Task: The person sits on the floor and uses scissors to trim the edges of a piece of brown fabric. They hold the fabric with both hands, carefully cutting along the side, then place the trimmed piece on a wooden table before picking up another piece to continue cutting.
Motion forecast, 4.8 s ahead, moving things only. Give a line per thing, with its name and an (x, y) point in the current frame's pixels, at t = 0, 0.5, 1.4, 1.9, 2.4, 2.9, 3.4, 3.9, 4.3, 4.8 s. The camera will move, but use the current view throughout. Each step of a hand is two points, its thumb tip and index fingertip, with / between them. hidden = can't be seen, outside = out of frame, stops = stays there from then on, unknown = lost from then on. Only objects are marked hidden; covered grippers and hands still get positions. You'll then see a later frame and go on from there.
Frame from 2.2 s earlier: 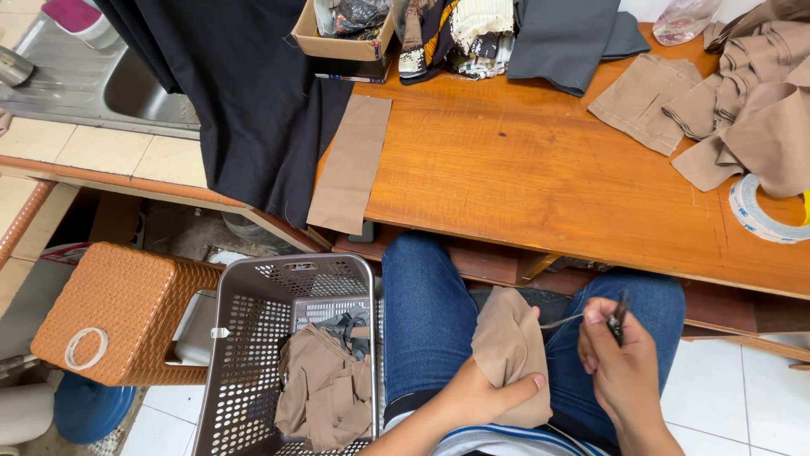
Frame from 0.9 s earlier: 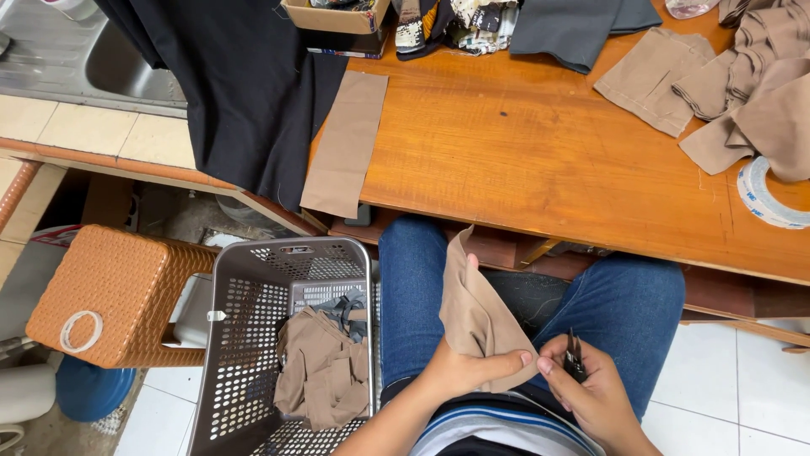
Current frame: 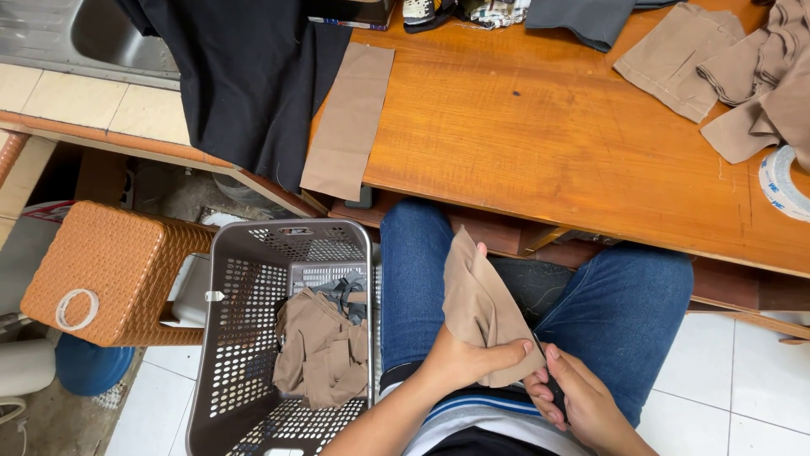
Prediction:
left hand: (528, 343)/(474, 250) (526, 338)/(473, 246) (526, 341)/(480, 252) (527, 341)/(477, 251) (526, 341)/(478, 251) (527, 341)/(477, 251) (527, 340)/(478, 250) (531, 347)/(483, 254) (534, 352)/(491, 259) (532, 349)/(489, 257)

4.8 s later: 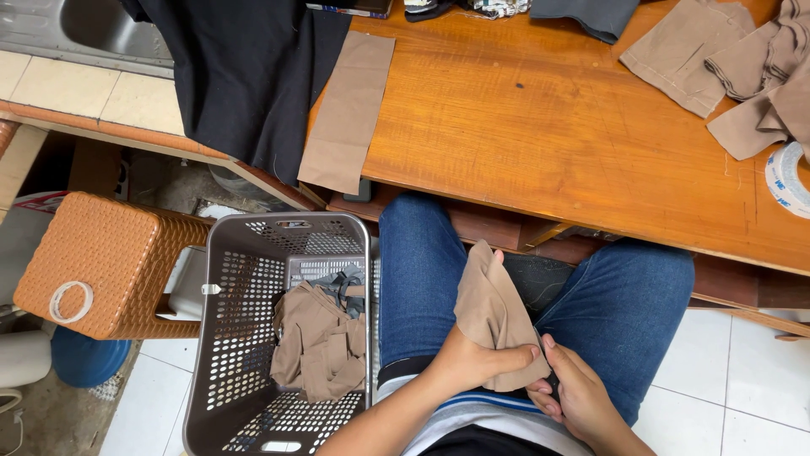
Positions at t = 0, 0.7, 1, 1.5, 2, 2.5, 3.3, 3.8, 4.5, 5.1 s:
left hand: (534, 348)/(491, 254) (534, 347)/(490, 253) (533, 346)/(489, 252) (532, 344)/(490, 253) (534, 345)/(490, 253) (535, 344)/(491, 253) (536, 345)/(498, 255) (534, 351)/(499, 261) (541, 352)/(507, 261) (541, 352)/(506, 262)

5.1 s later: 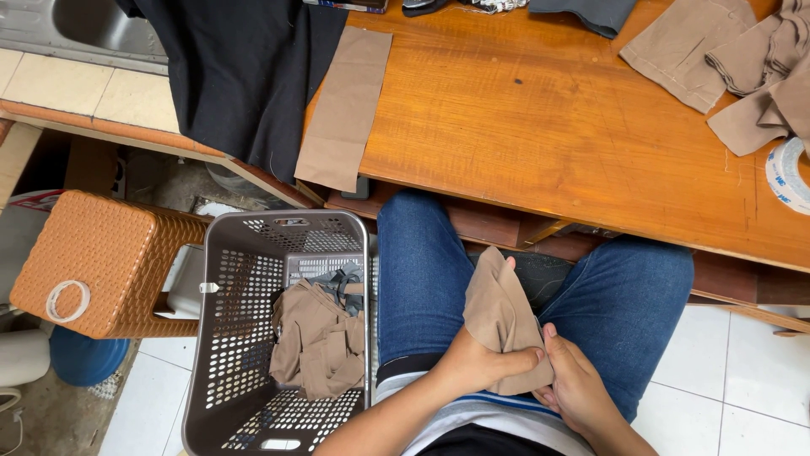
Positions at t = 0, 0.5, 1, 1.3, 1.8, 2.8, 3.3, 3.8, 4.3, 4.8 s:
brown fabric piece: (505, 323) (505, 323) (504, 322) (504, 322) (505, 323) (504, 323) (504, 323) (504, 323) (496, 313) (478, 296)
small black scissors: (548, 355) (547, 353) (547, 353) (546, 352) (550, 355) (547, 353) (547, 353) (545, 351) (550, 336) (555, 345)
left hand: (540, 351)/(505, 260) (539, 350)/(504, 259) (539, 350)/(504, 258) (539, 350)/(503, 259) (538, 348)/(503, 258) (540, 351)/(505, 261) (541, 352)/(506, 261) (540, 351)/(505, 261) (525, 321)/(495, 255) (506, 312)/(507, 290)
right hand: (548, 327)/(538, 379) (546, 326)/(538, 380) (546, 325)/(536, 376) (546, 325)/(535, 374) (548, 325)/(543, 374) (546, 325)/(540, 380) (546, 325)/(540, 379) (546, 325)/(535, 373) (533, 342)/(522, 349) (533, 351)/(541, 367)

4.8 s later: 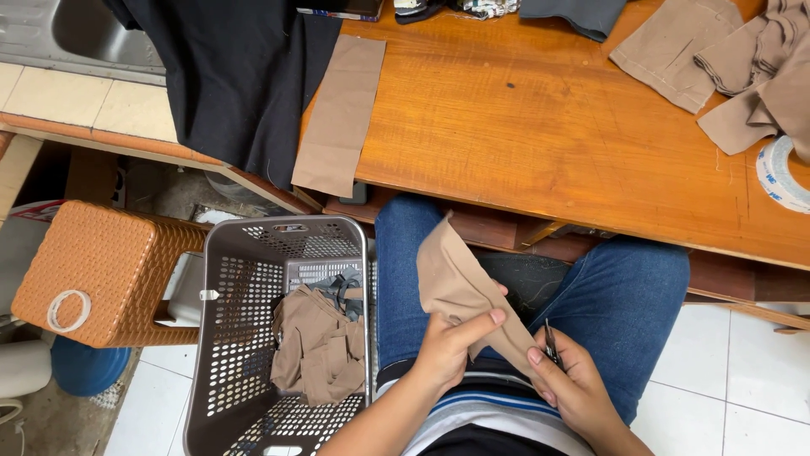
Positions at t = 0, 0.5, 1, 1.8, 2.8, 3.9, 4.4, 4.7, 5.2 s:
brown fabric piece: (475, 298) (476, 302) (479, 313) (484, 313) stops
small black scissors: (552, 346) (549, 347) (544, 369) (541, 359) (540, 356) stops
left hand: (502, 314)/(502, 292) (510, 338)/(504, 331) (515, 345)/(511, 335) (519, 347)/(510, 337) (521, 347)/(514, 335) (523, 345)/(510, 341) (521, 344)/(512, 338) (520, 343)/(505, 343) (521, 344)/(506, 342)
right hand: (530, 351)/(538, 368) (530, 355)/(540, 366) (546, 342)/(512, 363) (541, 337)/(517, 374) (542, 336)/(527, 383) (541, 334)/(532, 390) (542, 335)/(523, 378) (541, 335)/(528, 382) (540, 336)/(533, 384)

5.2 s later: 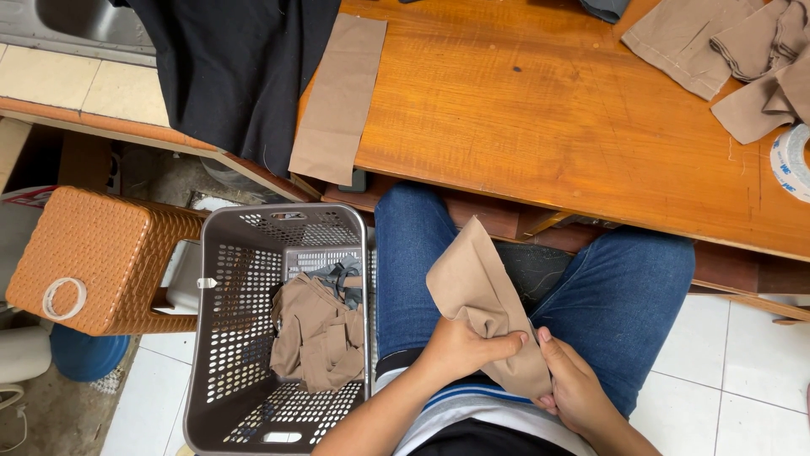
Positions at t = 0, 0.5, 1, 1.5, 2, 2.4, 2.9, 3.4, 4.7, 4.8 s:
left hand: (522, 337)/(507, 335) (523, 338)/(510, 333) (522, 335)/(498, 343) (523, 334)/(474, 342) (522, 334)/(477, 342) (521, 333)/(474, 341) (522, 333)/(473, 343) (527, 339)/(519, 333) stops
right hand: (542, 328)/(534, 376) (541, 327)/(524, 371) (542, 328)/(527, 372) (543, 327)/(526, 374) (541, 326)/(519, 371) (541, 326)/(522, 372) (540, 326)/(526, 369) (545, 323)/(535, 367) (544, 323)/(530, 360) (543, 322)/(527, 360)

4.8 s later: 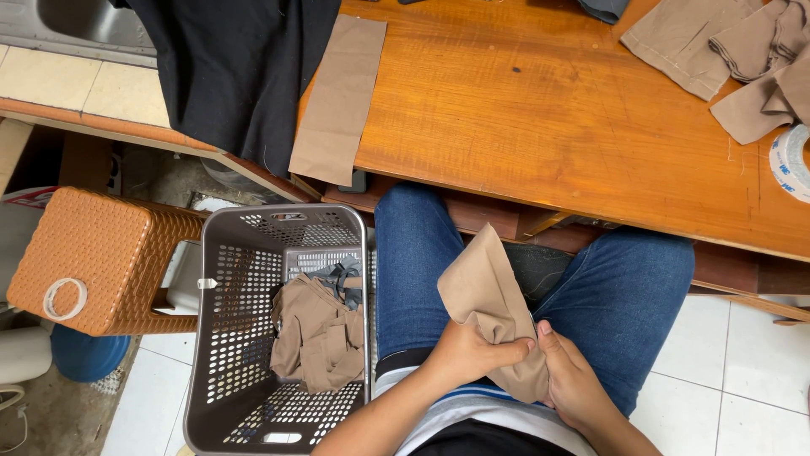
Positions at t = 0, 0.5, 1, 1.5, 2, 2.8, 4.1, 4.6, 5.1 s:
right hand: (542, 322)/(527, 360) (545, 323)/(540, 359) (544, 322)/(537, 364) (543, 322)/(529, 362) (545, 321)/(542, 355) (542, 321)/(513, 341) (544, 319)/(541, 355) (544, 319)/(535, 353) (543, 319)/(510, 343)

